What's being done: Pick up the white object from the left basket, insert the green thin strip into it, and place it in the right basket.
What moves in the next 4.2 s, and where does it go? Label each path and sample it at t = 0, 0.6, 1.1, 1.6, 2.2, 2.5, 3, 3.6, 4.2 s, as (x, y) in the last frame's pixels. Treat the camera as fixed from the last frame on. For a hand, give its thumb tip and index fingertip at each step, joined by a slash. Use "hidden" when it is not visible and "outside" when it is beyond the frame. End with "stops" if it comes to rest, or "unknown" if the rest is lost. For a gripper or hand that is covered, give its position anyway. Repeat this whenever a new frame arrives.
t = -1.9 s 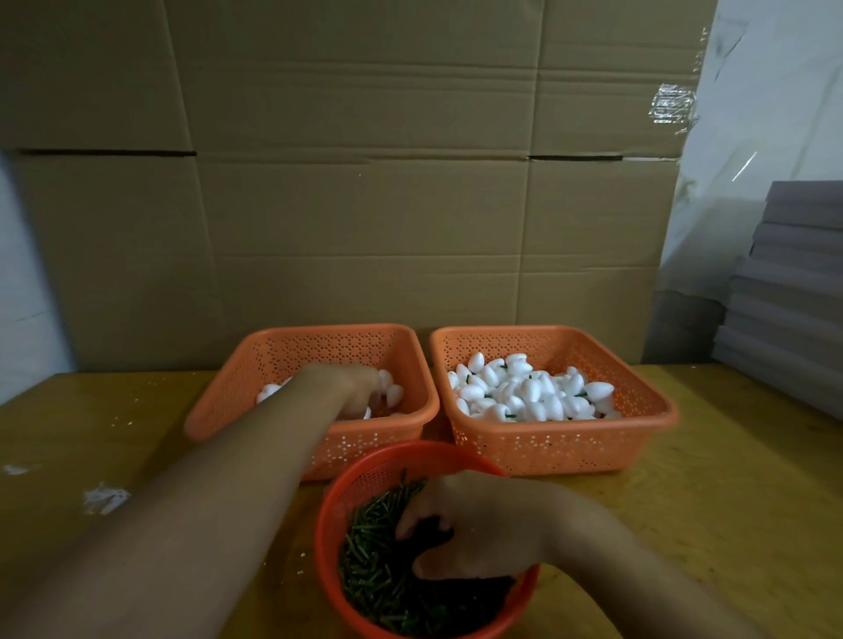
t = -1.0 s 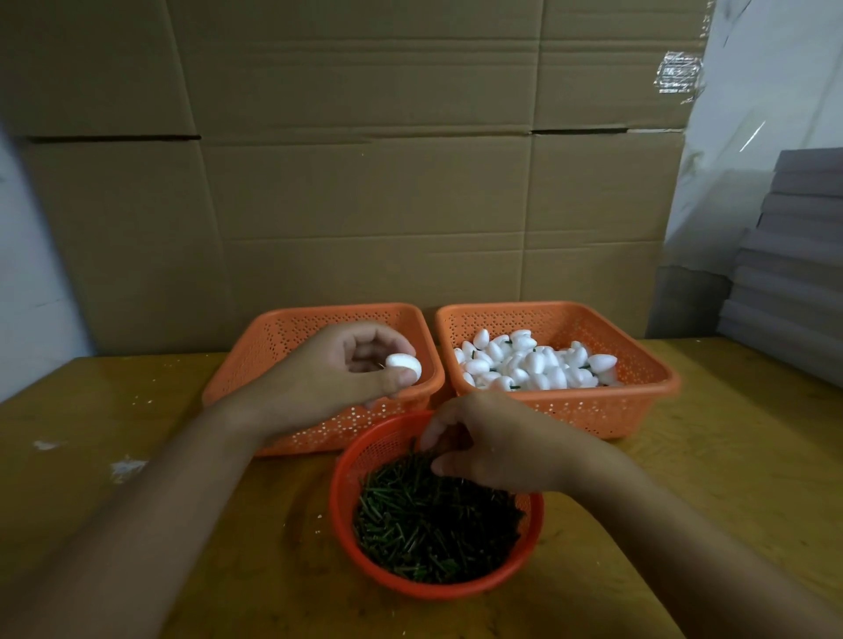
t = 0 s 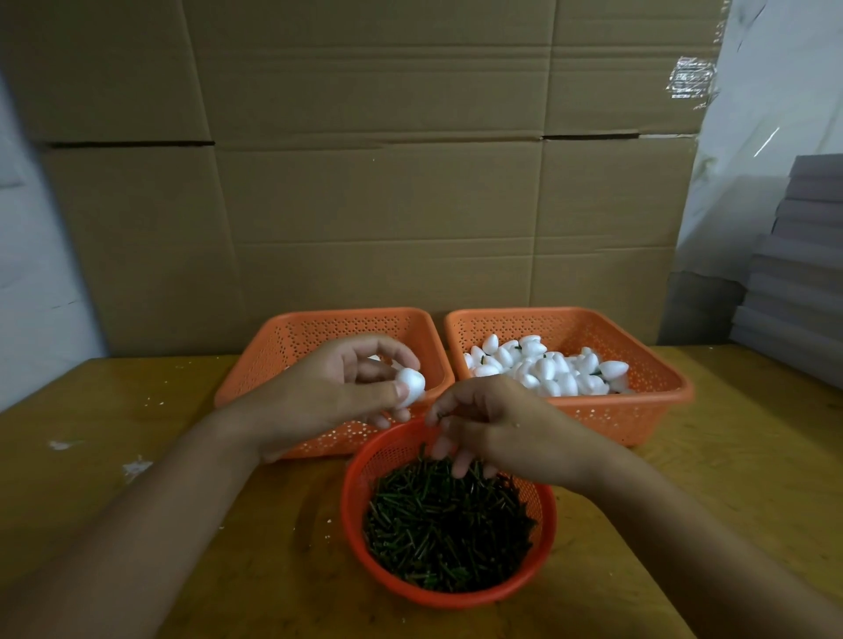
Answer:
white foam bud: (410, 385) (410, 376) (406, 389) (406, 389) (403, 376) (405, 375) (400, 359) (393, 368) (390, 347)
left hand: (416, 392)/(423, 373) (420, 396)/(422, 368) (418, 411)/(424, 373) (421, 413)/(421, 373) (416, 400)/(419, 368) (422, 396)/(428, 362) (413, 366)/(422, 349) (422, 396)/(414, 369) (389, 343)/(418, 345)
right hand: (449, 419)/(430, 424) (434, 427)/(423, 430) (456, 363)/(445, 364) (446, 378)/(441, 366) (455, 355)/(452, 368) (454, 356)/(452, 368) (453, 356)/(450, 365) (450, 354)/(449, 373) (450, 353)/(451, 374)

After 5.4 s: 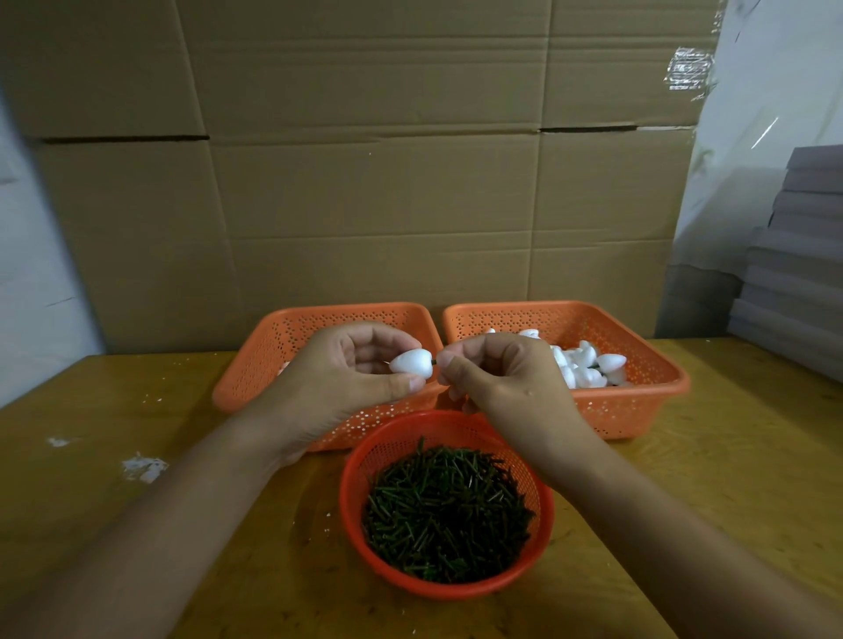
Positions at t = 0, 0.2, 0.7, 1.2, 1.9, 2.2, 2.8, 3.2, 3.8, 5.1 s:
white foam bud: (412, 364) (411, 367) (423, 353) (430, 352) (419, 355) (417, 354) (510, 312) hidden hidden hidden
thin green stem: (435, 362) (434, 365) hidden hidden hidden hidden (513, 324) hidden hidden hidden
left hand: (422, 385)/(423, 355) (421, 388)/(423, 356) (421, 375)/(420, 337) (428, 375)/(426, 336) (424, 372)/(430, 339) (422, 373)/(426, 341) (335, 314)/(341, 297) (303, 320)/(311, 307) (310, 386)/(327, 374) (408, 369)/(412, 338)
right hand: (441, 353)/(438, 373) (438, 355)/(435, 377) (421, 386)/(421, 398) (411, 384)/(427, 398) (416, 384)/(408, 406) (415, 383)/(405, 402) (504, 318)/(497, 339) (496, 347)/(478, 347) (436, 508)/(408, 475) (436, 504)/(409, 478)

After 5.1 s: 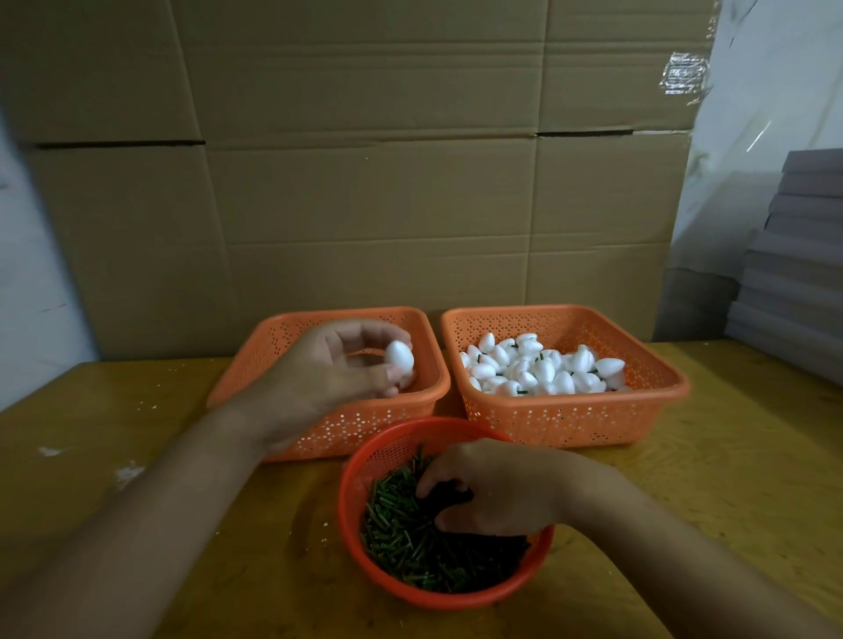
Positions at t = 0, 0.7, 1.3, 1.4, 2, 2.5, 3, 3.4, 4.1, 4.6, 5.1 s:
white foam bud: (399, 357) (399, 358) (422, 365) (420, 363) (407, 403) (422, 368) (407, 360) (402, 356) (409, 363) (416, 368) (411, 358)
left hand: (406, 376)/(410, 344) (390, 331)/(414, 365) (422, 370)/(432, 342) (427, 370)/(439, 338) (412, 421)/(444, 388) (417, 371)/(437, 362) (401, 351)/(420, 348) (399, 350)/(417, 349) (407, 376)/(409, 348) (417, 378)/(416, 349) (412, 362)/(409, 329)
right hand: (434, 513)/(407, 485) (430, 511)/(407, 483) (429, 510)/(409, 482) (429, 510)/(408, 484) (430, 511)/(408, 483) (433, 504)/(409, 486) (433, 477)/(411, 474) (426, 468)/(430, 469) (462, 348)/(455, 354) (451, 354)/(442, 361) (435, 368)/(427, 386)

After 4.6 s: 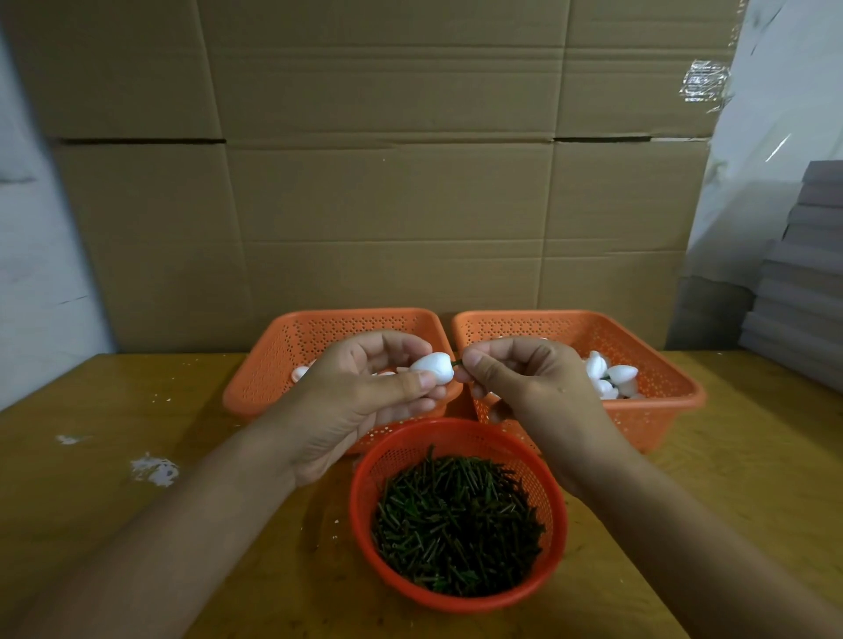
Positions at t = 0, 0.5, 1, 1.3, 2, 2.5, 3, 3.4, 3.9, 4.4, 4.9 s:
white foam bud: (433, 369) (428, 359) (439, 355) (437, 351) (432, 346) (433, 350) (430, 348) (501, 333) hidden hidden hidden
thin green stem: (457, 362) hidden hidden hidden hidden hidden hidden (499, 347) hidden hidden hidden
left hand: (434, 379)/(433, 350) (430, 363)/(427, 330) (440, 368)/(436, 345) (439, 360)/(437, 338) (448, 364)/(438, 334) (455, 373)/(438, 346) (451, 369)/(433, 341) (376, 319)/(389, 322) (328, 329)/(341, 317) (326, 384)/(327, 364) (315, 399)/(329, 400)
right hand: (468, 356)/(459, 363) (451, 370)/(443, 387) (427, 384)/(429, 403) (424, 379)/(424, 399) (425, 380)/(424, 402) (425, 377)/(423, 403) (425, 374)/(422, 400) (495, 352)/(482, 369) (524, 348)/(508, 350) (449, 530)/(411, 483) (454, 531)/(422, 481)

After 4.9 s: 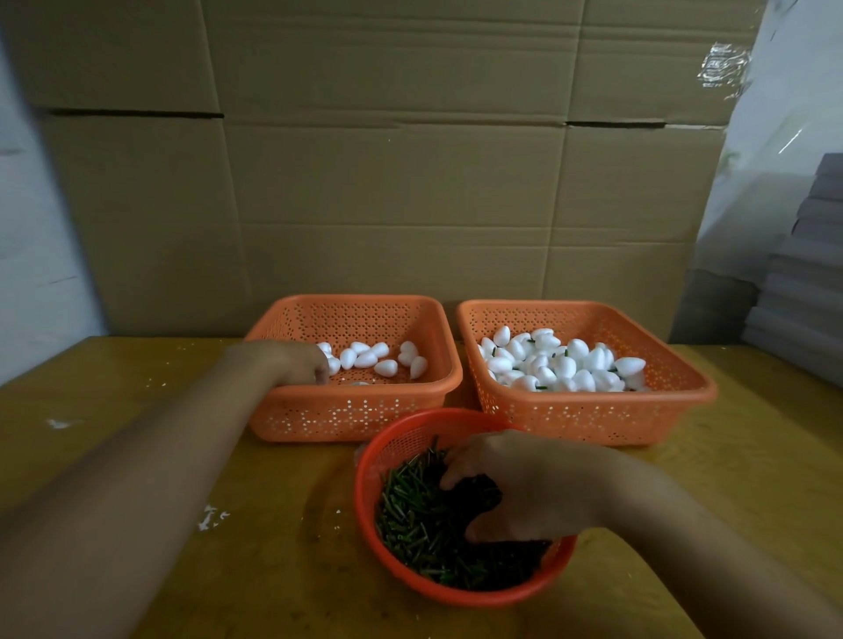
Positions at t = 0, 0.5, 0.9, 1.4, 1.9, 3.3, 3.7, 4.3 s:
white foam bud: hidden (376, 327) (415, 363) (417, 326) (417, 330) (428, 332) (423, 335) (413, 331)
left hand: (315, 386)/(329, 388) (380, 347)/(369, 333) (416, 386)/(430, 368) (419, 317)/(442, 302) (407, 285)/(454, 346) (427, 310)/(454, 333) (422, 314)/(444, 336) (412, 312)/(436, 332)
right hand: (460, 523)/(427, 472) (456, 520)/(428, 471) (459, 522)/(430, 472) (460, 521)/(429, 470) (455, 509)/(427, 476) (460, 464)/(453, 476) (467, 479)/(444, 478) (457, 408)/(447, 406)

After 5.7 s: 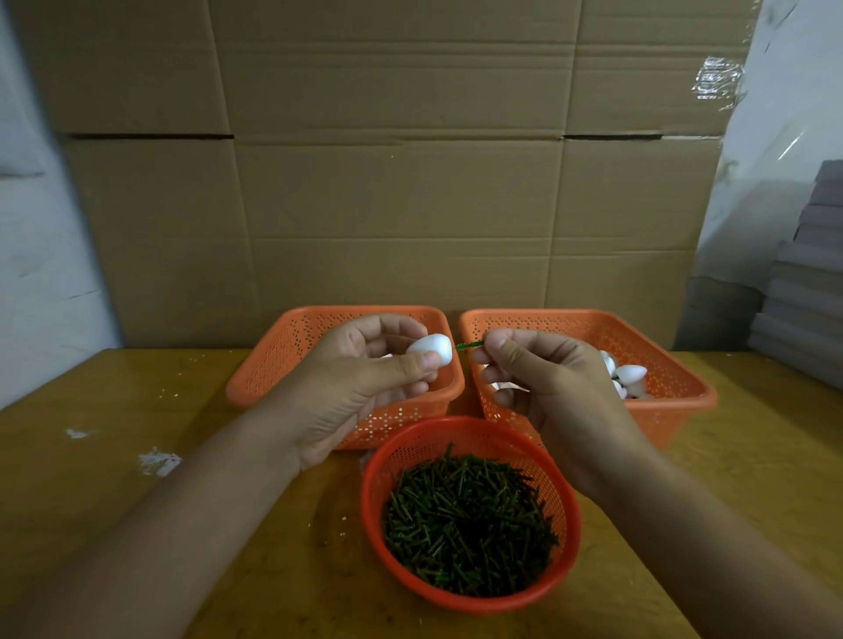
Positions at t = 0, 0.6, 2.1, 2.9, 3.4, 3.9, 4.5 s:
white foam bud: (432, 350) (444, 355) (451, 358) (443, 345) (443, 346) (443, 344) (470, 325)
left hand: (441, 362)/(432, 334) (454, 369)/(441, 342) (462, 376)/(448, 342) (434, 354)/(454, 340) (447, 367)/(447, 322) (451, 356)/(446, 319) (391, 305)/(401, 298)
right hand: (486, 340)/(478, 342) (474, 348)/(465, 358) (439, 390)/(444, 405) (435, 388)/(434, 404) (432, 382)/(432, 400) (437, 376)/(441, 399) (464, 357)/(456, 382)

